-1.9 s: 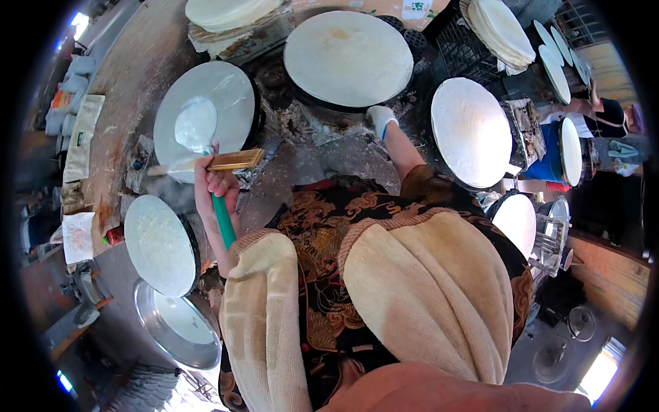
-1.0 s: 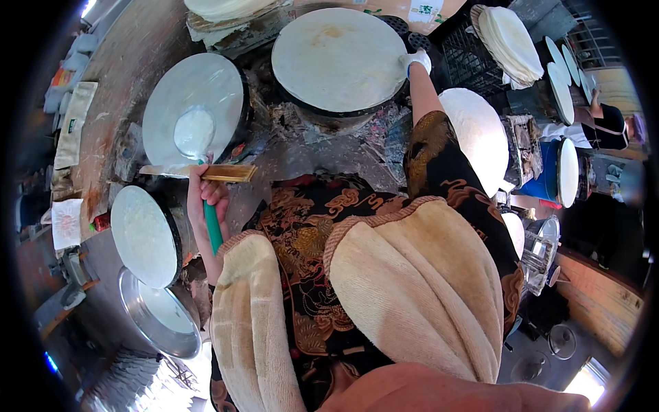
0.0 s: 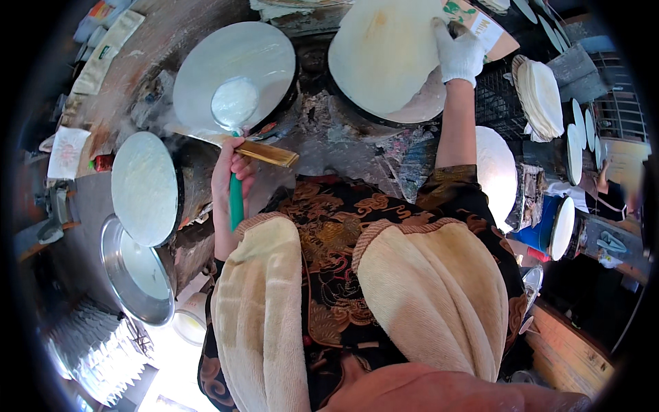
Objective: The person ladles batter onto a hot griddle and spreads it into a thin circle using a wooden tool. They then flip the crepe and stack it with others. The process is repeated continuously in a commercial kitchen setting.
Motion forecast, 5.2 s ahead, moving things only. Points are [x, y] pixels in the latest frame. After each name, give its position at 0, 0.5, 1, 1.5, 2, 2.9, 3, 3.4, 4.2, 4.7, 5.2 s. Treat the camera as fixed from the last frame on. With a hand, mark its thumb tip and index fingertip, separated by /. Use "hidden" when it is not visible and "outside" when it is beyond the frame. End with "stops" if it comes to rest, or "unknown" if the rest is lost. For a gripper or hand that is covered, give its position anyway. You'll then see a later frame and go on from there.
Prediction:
metal ladle with green handle: [236, 137] [202, 145] [183, 133] [173, 143] [153, 199] [145, 235] [147, 245] [173, 281] [161, 325] [161, 317] [160, 293]
long wooden batter spreader: [233, 143] [195, 151] [178, 141] [170, 153] [153, 209] [147, 244] [150, 253] [177, 287] [164, 330] [165, 323] [153, 304]
thin round crepe: [389, 51] [335, 18] outside outside outside stops
left hand: [239, 135]/[230, 156] [208, 146]/[202, 165] [188, 135]/[188, 139] [178, 146]/[180, 135] [158, 202]/[158, 200] [148, 238]/[149, 243] [150, 248]/[153, 253] [176, 281]/[182, 290] [165, 323]/[171, 332] [163, 317]/[171, 326] [158, 288]/[164, 292]
right hand: [436, 21]/[447, 25] outside outside outside [223, 83]/[225, 79] [309, 86]/[301, 89] [314, 71]/[305, 74] [214, 19]/[229, 11] [158, 241]/[158, 238] [198, 201]/[197, 197] [168, 293]/[165, 285]

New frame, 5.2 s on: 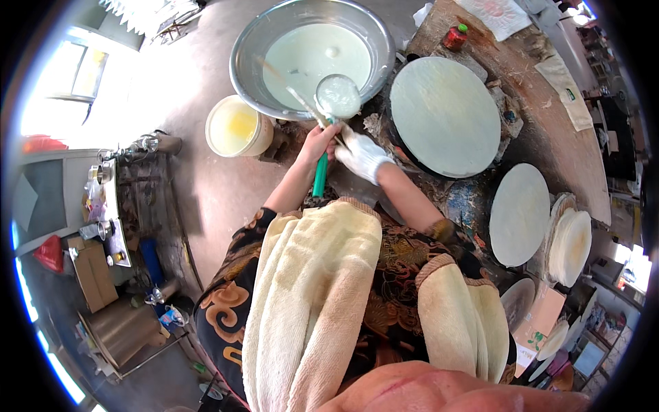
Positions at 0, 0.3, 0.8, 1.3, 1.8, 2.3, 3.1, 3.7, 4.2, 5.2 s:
metal ladle with green handle: [329, 125] [299, 87] [281, 67] [299, 45] outside outside outside [500, 173] [499, 332] [515, 322]
long wooden batter spreader: [309, 108] [344, 69] [340, 71] [332, 69] outside [354, 22] [401, 45] [480, 251] [468, 341] [498, 332]
left hand: [339, 123]/[334, 132] [300, 81]/[300, 90] [283, 69]/[284, 73] [303, 47]/[301, 50] outside outside outside [501, 168]/[501, 180] [501, 330]/[499, 332] [515, 313]/[517, 323]
right hand: [340, 145]/[340, 132] [361, 91]/[367, 91] [365, 90]/[368, 93] [346, 96]/[350, 94] [374, 14]/[362, 18] [387, 49]/[375, 54] [434, 86]/[420, 90] [444, 300]/[460, 297] [441, 344]/[444, 333] [490, 325]/[486, 322]

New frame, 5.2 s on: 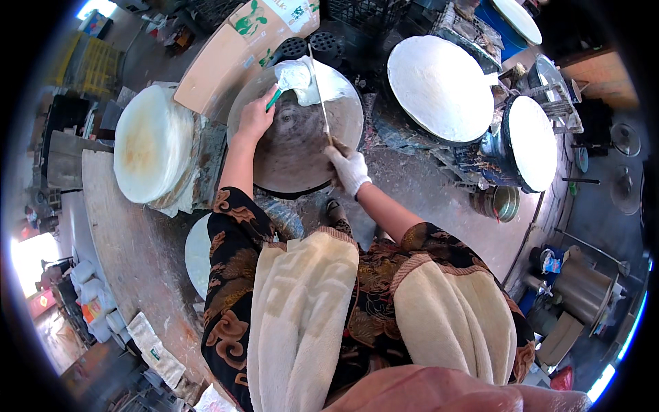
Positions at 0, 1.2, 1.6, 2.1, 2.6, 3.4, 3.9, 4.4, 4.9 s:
metal ladle with green handle: [282, 89] [244, 143] [245, 162] [269, 189] [298, 208] [242, 250] [214, 316] [214, 311] [212, 309]
long wooden batter spreader: [323, 111] [323, 87] [315, 95] [295, 94] [280, 106] [267, 124] [358, 112] [287, 174] [299, 172]
left hand: [275, 104]/[279, 84] [250, 160]/[236, 145] [254, 178]/[237, 167] [283, 201]/[263, 195] [313, 221]/[293, 215] [256, 248]/[251, 244] [220, 318]/[236, 314] [214, 315]/[205, 295] [217, 314]/[210, 295]
right hand: [334, 151]/[334, 144] [356, 112]/[355, 115] [348, 101]/[344, 102] [334, 86]/[329, 90] [306, 90]/[309, 92] [305, 85]/[305, 87] [413, 91]/[407, 83] [331, 199]/[334, 187] [339, 189]/[342, 178]

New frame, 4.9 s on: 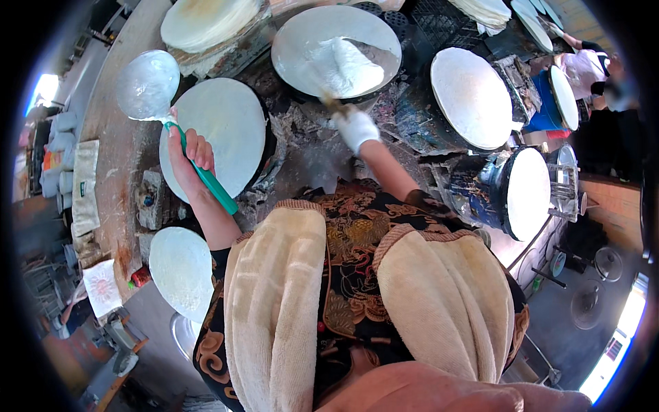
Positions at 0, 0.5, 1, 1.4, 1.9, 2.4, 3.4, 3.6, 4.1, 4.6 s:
metal ladle with green handle: [170, 125] [202, 93] [216, 83] [239, 77] [305, 90] [302, 56] [299, 46] [309, 50] [352, 101] [399, 76]
long wooden batter spreader: [317, 82] [352, 76] [354, 83] [375, 51] [389, 61] [361, 58] [378, 52] [339, 105] [327, 78] [394, 91]
left hand: [170, 132]/[178, 112] [198, 101]/[210, 100] [215, 89]/[227, 71] [239, 84]/[250, 70] [298, 86]/[311, 85] [306, 53]/[301, 62] [299, 43]/[308, 47] [306, 47]/[313, 50] [354, 104]/[345, 117] [395, 81]/[399, 74]
right hand: [343, 113]/[349, 111] [377, 103]/[381, 105] [396, 109]/[401, 106] [385, 84]/[392, 76] [386, 96]/[382, 92] [381, 78]/[376, 77] [384, 90]/[382, 86] [367, 122]/[362, 128] [364, 133]/[363, 121] [461, 143]/[468, 123]

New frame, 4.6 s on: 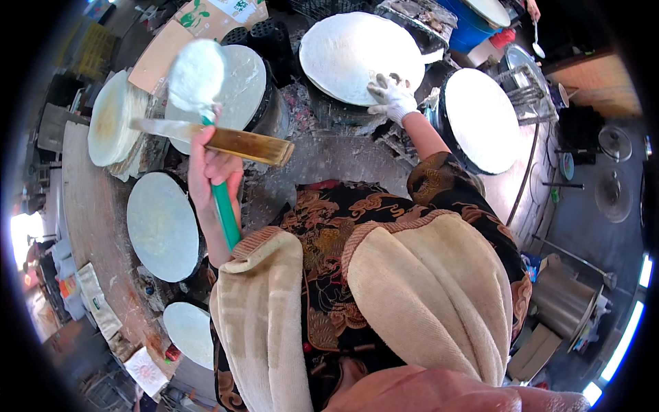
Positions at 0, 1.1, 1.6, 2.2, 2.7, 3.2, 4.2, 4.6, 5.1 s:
metal ladle with green handle: [207, 122] [204, 232] [171, 280] [142, 269] [142, 260] [156, 241] [377, 66] [389, 54] [376, 36]
long wooden batter spreader: [211, 137] [204, 239] [172, 288] [144, 276] [141, 270] [136, 239] [410, 82] [419, 91] [399, 66]
thin round crepe: [360, 58] [253, 22] [111, 109] [110, 117] stops
left hand: [202, 131]/[210, 117] [204, 231]/[209, 241] [172, 278]/[184, 295] [145, 270]/[153, 283] [145, 258]/[152, 269] [150, 237]/[158, 237] [372, 62]/[359, 70] [392, 50]/[388, 53] [360, 38]/[376, 30]
right hand: [374, 110]/[371, 87] outside [65, 96]/[70, 81] [130, 83]/[136, 82] [133, 96]/[139, 96] [174, 227]/[164, 220] [423, 112]/[408, 114] [416, 120]/[410, 123] [382, 94]/[386, 95]

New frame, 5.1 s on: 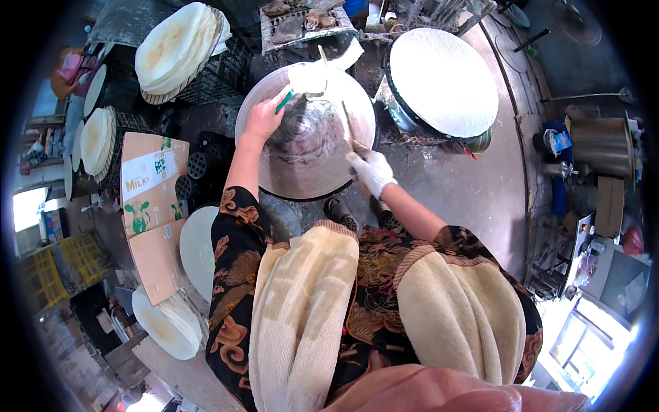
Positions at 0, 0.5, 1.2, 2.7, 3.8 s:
metal ladle with green handle: [293, 92] [264, 105] [252, 138] [300, 213] [238, 300]
long wooden batter spreader: [342, 108] [347, 111] [293, 127] [304, 136] [309, 130]
left hand: [283, 107]/[289, 87] [263, 121]/[262, 101] [256, 157]/[245, 140] [312, 220]/[293, 217] [248, 303]/[253, 293]
right hand: [352, 155]/[353, 144] [355, 156]/[358, 146] [331, 155]/[327, 150] [350, 103]/[342, 107] [333, 91]/[330, 89]

